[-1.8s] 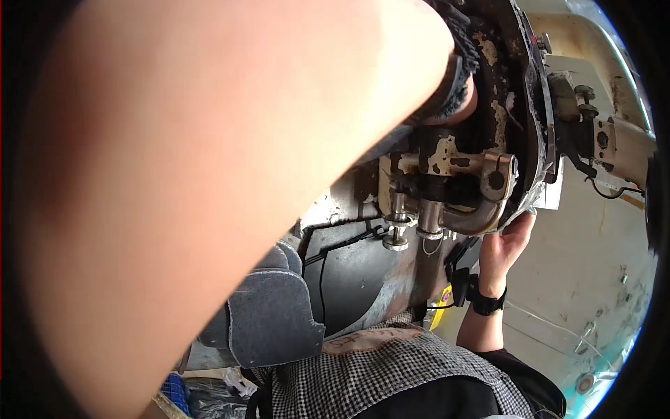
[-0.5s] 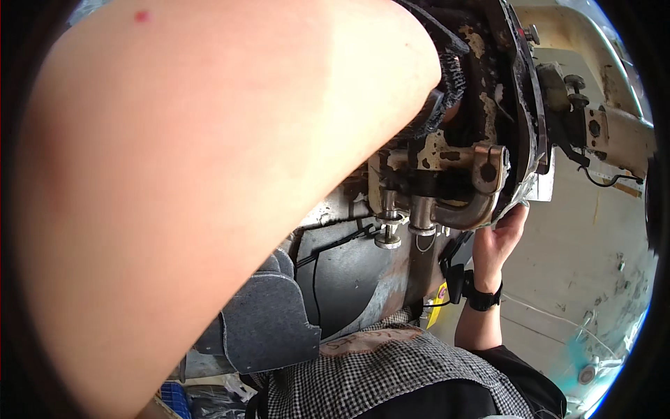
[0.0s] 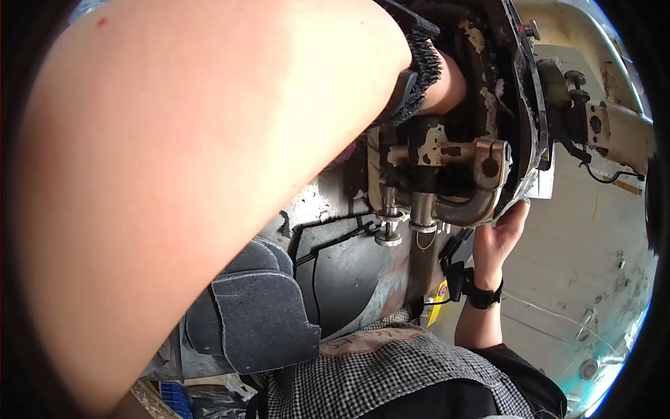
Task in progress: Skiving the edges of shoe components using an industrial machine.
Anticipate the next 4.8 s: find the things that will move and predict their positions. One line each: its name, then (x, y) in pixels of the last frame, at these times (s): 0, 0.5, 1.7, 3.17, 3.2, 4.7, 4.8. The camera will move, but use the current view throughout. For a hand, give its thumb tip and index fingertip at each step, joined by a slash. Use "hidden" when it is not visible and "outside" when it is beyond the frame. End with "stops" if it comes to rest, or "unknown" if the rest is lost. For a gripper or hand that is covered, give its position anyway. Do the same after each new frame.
small dark sharpener adjustment knob: hidden hidden hidden (469, 201) (469, 201) (453, 190) (452, 190)
left hand: (395, 75)/(396, 75) (393, 61)/(390, 60) (272, 4)/(236, 7) (230, 25)/(206, 41) (242, 17)/(217, 33) outside/(288, 21) outside/(286, 18)
right hand: (482, 204)/(502, 187) (482, 200)/(504, 187) (488, 188)/(505, 189) (485, 203)/(481, 201) (472, 204)/(472, 199) (435, 191)/(436, 192) (435, 191)/(435, 192)

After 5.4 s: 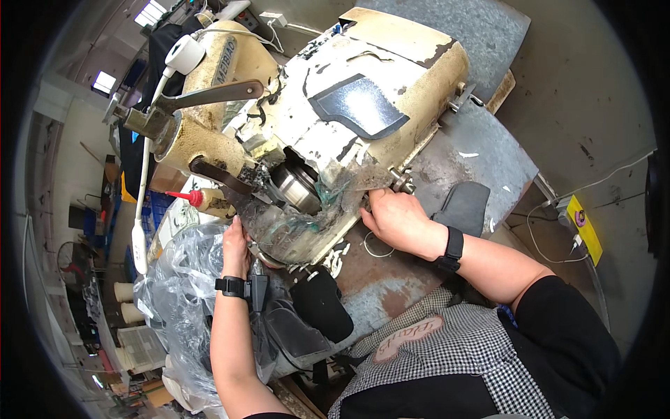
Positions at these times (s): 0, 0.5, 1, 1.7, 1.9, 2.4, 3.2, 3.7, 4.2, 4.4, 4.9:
left hand: (236, 214)/(247, 227) (238, 212)/(248, 217) (238, 213)/(249, 219) (235, 213)/(247, 227) (235, 213)/(247, 226) (237, 212)/(248, 221) (237, 213)/(247, 218) stops

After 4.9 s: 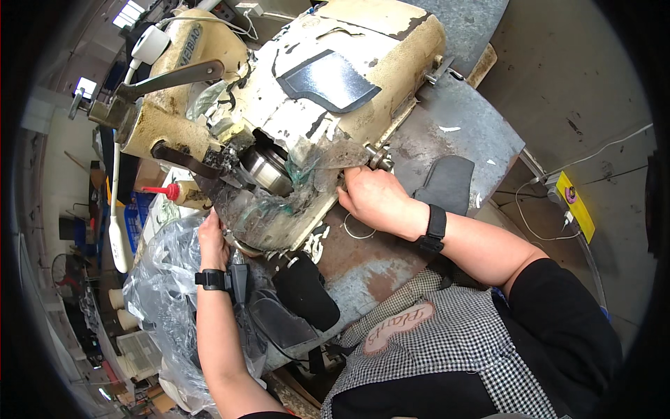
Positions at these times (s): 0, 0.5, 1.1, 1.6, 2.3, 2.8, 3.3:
left hand: (217, 206)/(226, 203) (220, 204)/(227, 199) (221, 206)/(227, 200) (222, 204)/(224, 200) (226, 198)/(230, 198) stops
right hand: (343, 191)/(357, 183) (387, 157)/(394, 147) (449, 55)/(449, 69) (436, 89)/(444, 89) (382, 163)/(384, 169) (391, 186)/(389, 154) (386, 161)/(388, 167)

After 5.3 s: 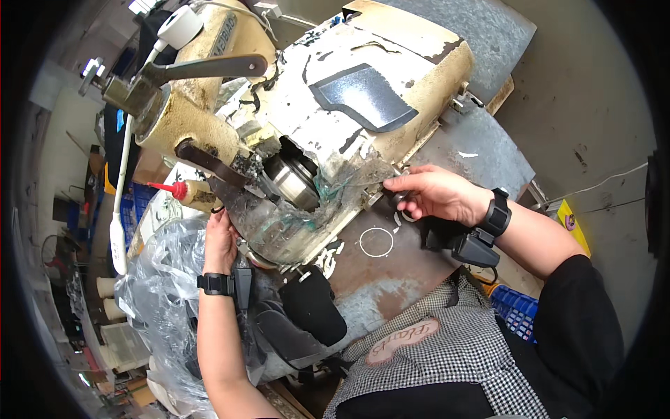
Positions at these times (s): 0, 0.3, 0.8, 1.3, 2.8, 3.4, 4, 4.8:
right hand: (389, 186)/(391, 189) (405, 179)/(415, 179) (397, 199)/(406, 180) (399, 189)/(407, 179) (406, 186)/(406, 161) (416, 176)/(421, 171) stops

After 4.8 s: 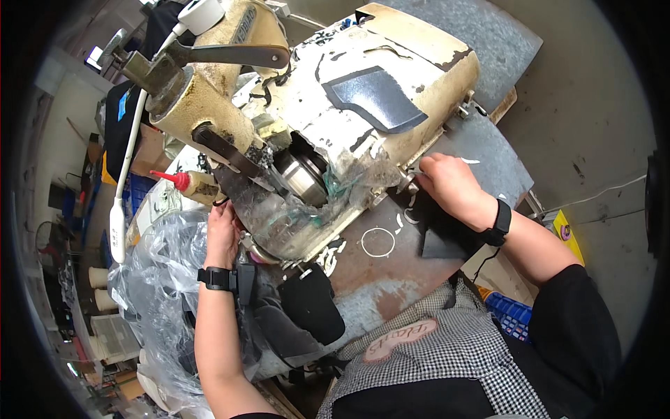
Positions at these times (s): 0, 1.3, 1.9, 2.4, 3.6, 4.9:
small dark sharpener adjustment knob: (378, 198) (368, 197) (366, 195) (367, 195) (366, 196) (382, 169)
left hand: (231, 201)/(235, 193) (224, 207)/(229, 203) (204, 254)/(205, 243) (214, 299)/(216, 289) (226, 313)/(226, 337) (257, 411)/(257, 415)
right hand: (416, 180)/(426, 176) (355, 208)/(361, 210) (363, 203)/(376, 201) (358, 199)/(371, 199) (369, 202)/(371, 199) (376, 170)/(391, 162)

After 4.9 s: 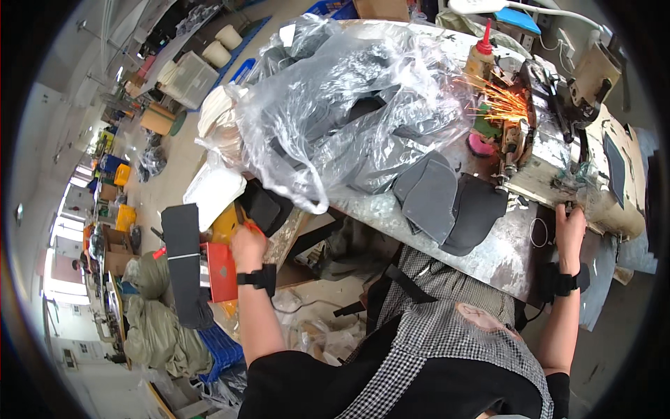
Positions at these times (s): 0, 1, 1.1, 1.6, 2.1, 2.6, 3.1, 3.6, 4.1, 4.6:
orange-handled scissors: (247, 222) (310, 161) (412, 160) (534, 167) (540, 161) (540, 155) (537, 152) (537, 151) (534, 151) (531, 146)
small dark sharpener adjustment knob: (568, 207) (558, 207) (558, 209) (555, 210) (555, 209) (554, 209) (553, 207) stops
left hand: (256, 229)/(249, 231) (327, 206)/(324, 177) (400, 196)/(402, 189) (514, 169)/(505, 177) (520, 173)/(508, 169) (524, 170)/(509, 161) (522, 169)/(503, 161) (521, 169)/(501, 162) stops
right hand: (562, 205)/(569, 213) (551, 203)/(556, 210) (552, 204)/(556, 212) (552, 208)/(553, 219) (551, 208)/(551, 220) (551, 208)/(551, 218) (551, 209)/(550, 218) (553, 213)/(552, 216) (550, 211)/(551, 215) (549, 212)/(547, 214)

